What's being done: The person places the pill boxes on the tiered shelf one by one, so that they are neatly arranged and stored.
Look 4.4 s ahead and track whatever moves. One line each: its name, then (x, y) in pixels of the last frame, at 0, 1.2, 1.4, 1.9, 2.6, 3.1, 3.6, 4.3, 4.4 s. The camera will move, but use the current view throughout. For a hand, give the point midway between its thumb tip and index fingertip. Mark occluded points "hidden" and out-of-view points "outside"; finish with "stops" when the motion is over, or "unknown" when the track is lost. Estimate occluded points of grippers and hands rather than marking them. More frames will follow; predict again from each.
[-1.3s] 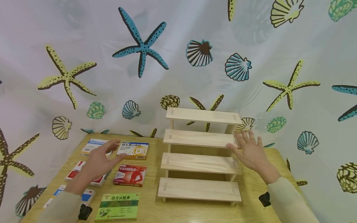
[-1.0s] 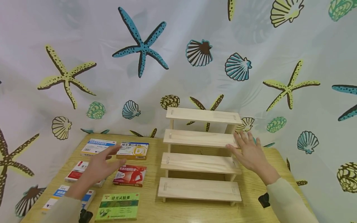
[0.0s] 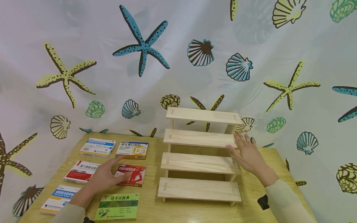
red medicine box: (131, 175) (130, 175) (130, 175) (129, 170) (132, 154) (138, 144) (145, 135) (158, 125) (160, 124)
left hand: (125, 159) (127, 167) (126, 168) (127, 165) (126, 149) (131, 140) (137, 133) (148, 123) (150, 123)

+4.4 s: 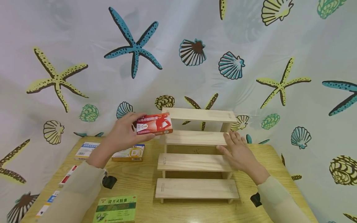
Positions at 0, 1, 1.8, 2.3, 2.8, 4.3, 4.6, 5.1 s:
red medicine box: (155, 125) (180, 116) (203, 113) (215, 111) (223, 112) stops
left hand: (145, 124) (166, 115) (188, 112) (197, 109) (205, 109) (202, 111) (202, 107) (190, 105)

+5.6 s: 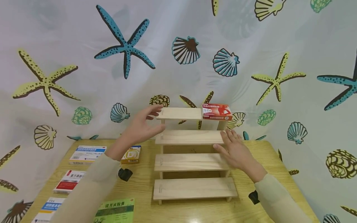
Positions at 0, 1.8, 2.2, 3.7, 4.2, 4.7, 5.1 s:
left hand: (158, 116) (118, 178) (115, 189) (111, 199) (106, 200) (105, 200) (108, 198)

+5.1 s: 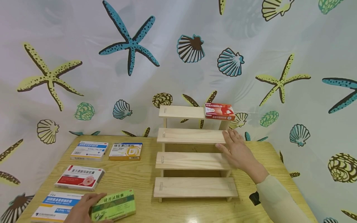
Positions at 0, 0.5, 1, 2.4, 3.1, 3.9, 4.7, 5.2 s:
green medicine box: (114, 206) (115, 193) (118, 176) (139, 136) (149, 121) (167, 115) (182, 110) (184, 110)
left hand: (108, 195) (111, 184) (113, 171) (131, 134) (138, 122) (155, 114) (168, 109) (169, 108)

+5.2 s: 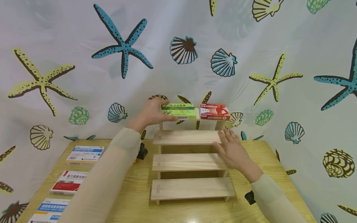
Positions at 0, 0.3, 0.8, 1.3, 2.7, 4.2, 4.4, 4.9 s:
left hand: (165, 110) (165, 109) (166, 109) (166, 109) (125, 114) (117, 141) (117, 143) (118, 147)

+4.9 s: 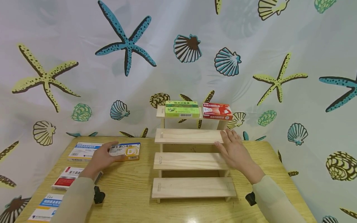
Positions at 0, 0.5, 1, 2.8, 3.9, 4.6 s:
white and orange vitamin D box: (124, 152) (125, 151) (126, 150) (126, 136) (140, 137) (153, 136)
left hand: (120, 145) (119, 146) (118, 147) (116, 137) (128, 136) (140, 135)

